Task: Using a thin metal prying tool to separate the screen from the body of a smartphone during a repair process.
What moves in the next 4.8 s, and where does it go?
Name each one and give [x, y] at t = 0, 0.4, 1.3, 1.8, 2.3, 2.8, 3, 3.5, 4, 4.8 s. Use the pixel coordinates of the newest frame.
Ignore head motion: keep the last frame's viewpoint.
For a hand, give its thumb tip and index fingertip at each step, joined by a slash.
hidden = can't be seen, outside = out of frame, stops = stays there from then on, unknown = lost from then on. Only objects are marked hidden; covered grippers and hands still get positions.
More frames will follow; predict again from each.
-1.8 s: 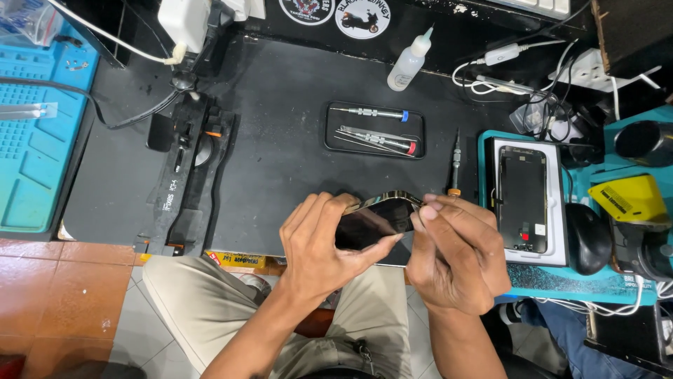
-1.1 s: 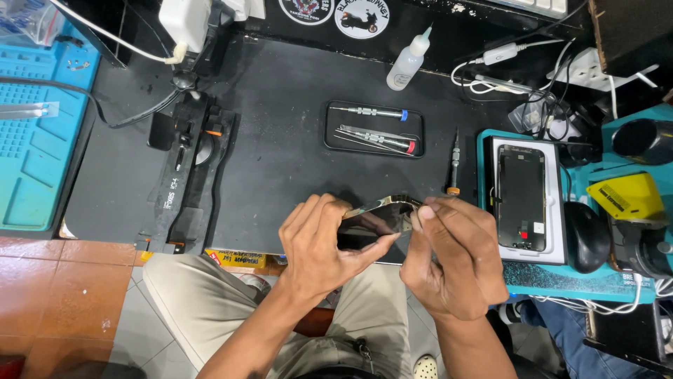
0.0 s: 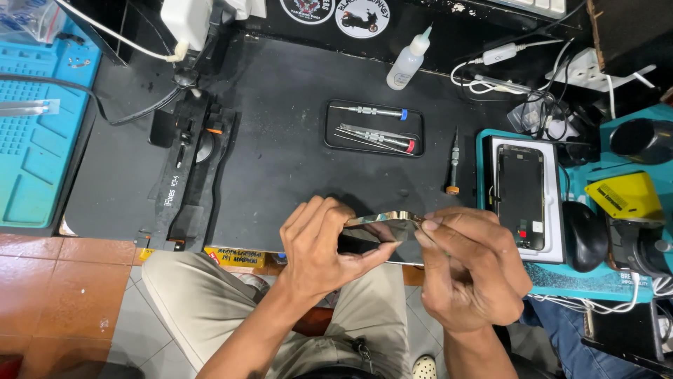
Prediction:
gold-framed smartphone: [376, 227] [376, 228] [378, 230] [378, 236] [377, 240] [376, 251] [377, 253] [382, 253] [383, 253] [397, 248]
short pry blade with green grip: [417, 224] [417, 226] [415, 227] [419, 237] [419, 248] [416, 263] [417, 267] [420, 268] [419, 269] [436, 266]
left hand: [400, 235]/[349, 225] [401, 232]/[350, 226] [400, 237]/[348, 227] [389, 230]/[348, 233] [389, 233]/[349, 233] [396, 255]/[348, 238] [396, 260]/[349, 238] [394, 264]/[353, 240] [393, 265]/[353, 243] [394, 242]/[362, 240]
right hand: [425, 229]/[430, 230] [427, 232]/[431, 231] [420, 239]/[427, 236] [425, 242]/[433, 242] [424, 252]/[433, 246] [418, 267]/[427, 261] [418, 274]/[429, 264] [424, 272]/[431, 264] [421, 277]/[429, 265] [436, 269]/[445, 260]

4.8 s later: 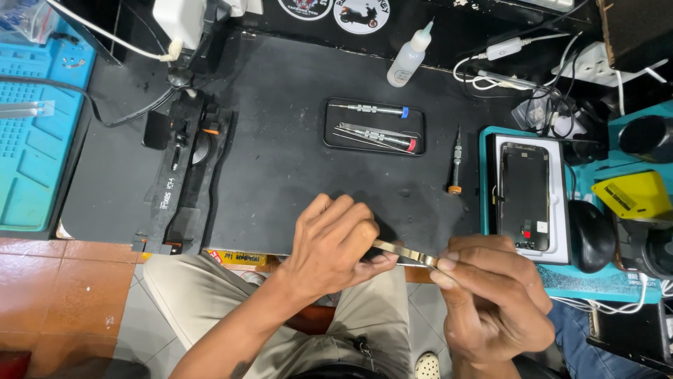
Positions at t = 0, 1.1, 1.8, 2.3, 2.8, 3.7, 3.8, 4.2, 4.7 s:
gold-framed smartphone: [397, 251] [402, 255] [398, 251] [379, 254] [398, 260] [389, 258] [388, 260] [388, 258] [388, 242]
short pry blade with green grip: [437, 270] [461, 288] [462, 287] [450, 266] [416, 276] [410, 272] [410, 274] [413, 273] [412, 259]
long thin metal spudger: [370, 130] [370, 130] [370, 130] [370, 130] [370, 130] [369, 133] [369, 132] [385, 130] [531, 205]
left hand: [395, 244]/[362, 242] [417, 258]/[406, 273] [435, 268]/[403, 272] [406, 248]/[419, 245] [373, 260]/[377, 258] [368, 253]/[373, 247] [369, 254]/[373, 248] [370, 254]/[374, 248] [368, 235]/[373, 237]
right hand: [438, 273]/[447, 264] [435, 275]/[441, 263] [423, 271]/[433, 261] [416, 262]/[435, 244] [449, 151]/[446, 150] [402, 135]/[382, 125] [403, 137]/[381, 125] [400, 134]/[393, 134] [521, 203]/[539, 178]

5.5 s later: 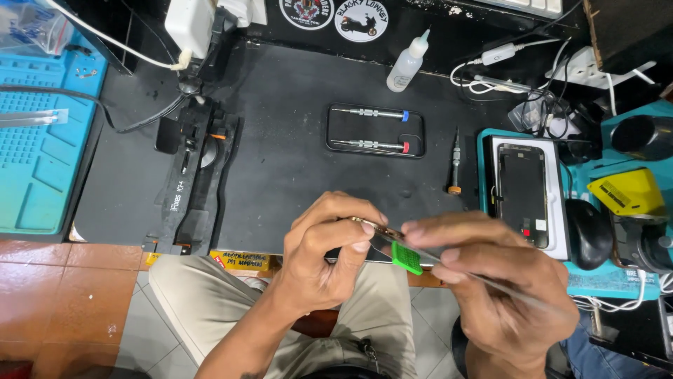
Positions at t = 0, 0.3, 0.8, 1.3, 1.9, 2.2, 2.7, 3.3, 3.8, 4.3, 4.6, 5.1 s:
gold-framed smartphone: [379, 230] [379, 235] [378, 232] [377, 234] [376, 233] [380, 236] [386, 235] [388, 240] [389, 238] [386, 232] [388, 227] [395, 221]
short pry blade with green grip: [405, 258] [407, 263] [403, 265] [406, 268] [402, 261] [401, 260] [404, 261] [416, 267] [419, 265] [413, 255] [409, 247] [418, 240]
long thin metal spudger: [473, 276] [480, 279] [473, 316] [436, 349] [451, 353] [464, 351] [452, 352] [480, 289] [486, 273] [481, 272] [507, 212] [404, 194]
left hand: [361, 233]/[362, 233] [365, 237]/[370, 237] [375, 239]/[377, 240] [387, 240]/[383, 243] [378, 236]/[384, 243] [369, 243]/[372, 254] [372, 258]/[374, 258] [373, 261]/[377, 260] [380, 253]/[381, 255] [379, 246]/[381, 246] [369, 237]/[371, 235] [379, 233]/[380, 226]
right hand: [444, 268]/[450, 260] [428, 269]/[438, 253] [423, 295]/[403, 261] [397, 277]/[409, 300] [396, 276]/[403, 280] [402, 286]/[407, 263] [425, 275]/[416, 260] [425, 266]/[443, 264] [434, 261]/[444, 252] [428, 260]/[438, 251] [466, 220]/[476, 210] [432, 252]/[453, 208]

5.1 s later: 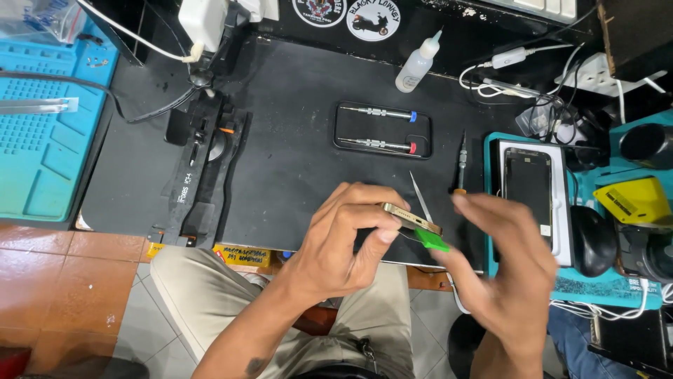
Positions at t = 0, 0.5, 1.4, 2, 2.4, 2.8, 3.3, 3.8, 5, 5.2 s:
gold-framed smartphone: [404, 218] [398, 215] [388, 226] [389, 224] [395, 211] [393, 211] [390, 215] [392, 222] [406, 232] [391, 216]
short pry blade with green grip: [427, 238] [425, 230] [420, 237] [420, 236] [426, 219] [426, 219] [442, 231] [426, 228] [436, 239] [421, 219]
left hand: [388, 229]/[389, 223] [413, 228]/[384, 214] [412, 232]/[393, 209] [411, 231]/[392, 208] [416, 216]/[405, 193] [416, 214]/[407, 193] [414, 220]/[404, 199] [421, 230]/[402, 208] [390, 234]/[390, 234] [375, 218]/[376, 215]
right hand: [438, 251]/[460, 208] [428, 235]/[432, 237] [418, 243]/[423, 239] [416, 243]/[420, 241] [427, 216]/[426, 224] [429, 219]/[425, 237] [422, 224]/[430, 228] [426, 231]/[438, 229] [431, 272]/[455, 218] [434, 231]/[445, 207]

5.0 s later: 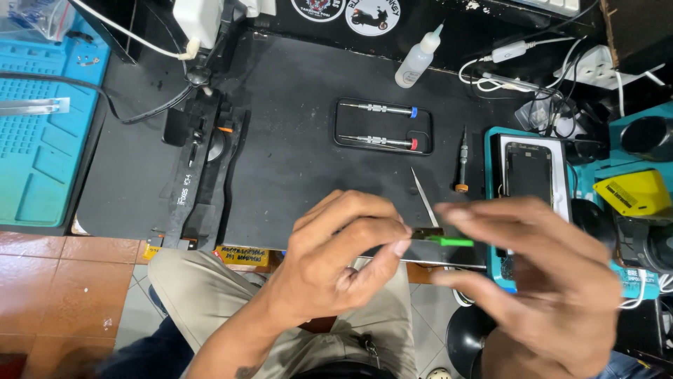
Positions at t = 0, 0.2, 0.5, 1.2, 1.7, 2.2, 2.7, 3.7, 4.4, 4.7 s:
gold-framed smartphone: [416, 234] [401, 217] [388, 215] [371, 208] [383, 215] [373, 222] [375, 224] [394, 225] [379, 213] [363, 212]
short pry blade with green grip: [448, 241] [433, 220] [424, 217] [400, 205] [421, 214] [436, 216] [439, 215] [422, 222] [392, 192] [323, 132]
long thin metal spudger: [425, 200] [425, 200] [427, 196] [416, 235] [507, 315] [483, 309] [455, 295] hidden [480, 260] [484, 258]
left hand: [401, 236]/[400, 236] [385, 220]/[386, 216] [378, 216]/[375, 212] [357, 203]/[354, 201] [377, 211]/[375, 208] [390, 215]/[390, 211] [395, 216]/[396, 212] [368, 224]/[372, 217] [347, 198]/[345, 190] [293, 138]/[296, 146]
right hand: [440, 273]/[465, 218] [439, 230]/[450, 206] [444, 225]/[436, 197] [423, 275]/[429, 233] [462, 290]/[470, 281] [418, 256]/[442, 255] [415, 244]/[433, 243] [410, 258]/[417, 250] [420, 229]/[435, 219] [422, 231]/[439, 219]

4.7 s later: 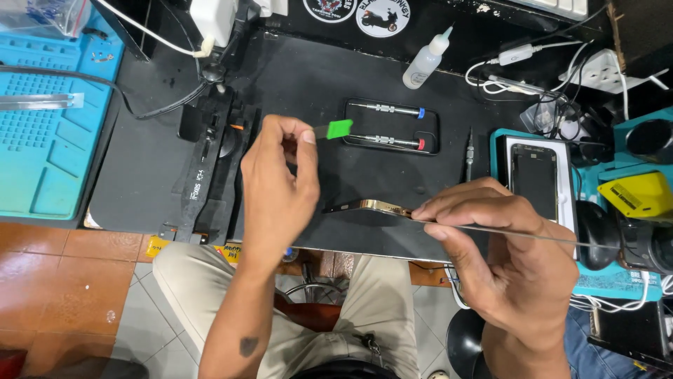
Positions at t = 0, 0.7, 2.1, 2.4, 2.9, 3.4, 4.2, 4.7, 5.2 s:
gold-framed smartphone: [373, 207] [380, 205] [362, 209] [362, 210] [365, 215] [369, 225] [374, 227] [374, 220] [364, 211]
short pry blade with green grip: [333, 130] [316, 145] stops
long thin metal spudger: [512, 234] [514, 241] [496, 240] [495, 244] [503, 233] [498, 251] [509, 277] [502, 257] [492, 249]
left hand: [304, 136]/[306, 144] [419, 255]/[374, 213] [397, 217]/[380, 221] [399, 218]/[380, 221] [400, 221]/[377, 229] [401, 228]/[369, 238] [406, 237]/[366, 239] [400, 225]/[361, 230] [401, 219]/[348, 207]
right hand: [431, 227]/[449, 214] [432, 231]/[447, 217] [410, 229]/[419, 219] [419, 235]/[425, 222] [422, 236]/[429, 222] [415, 243]/[422, 234] [426, 258]/[426, 244] [439, 248]/[443, 240] [427, 233]/[438, 226]

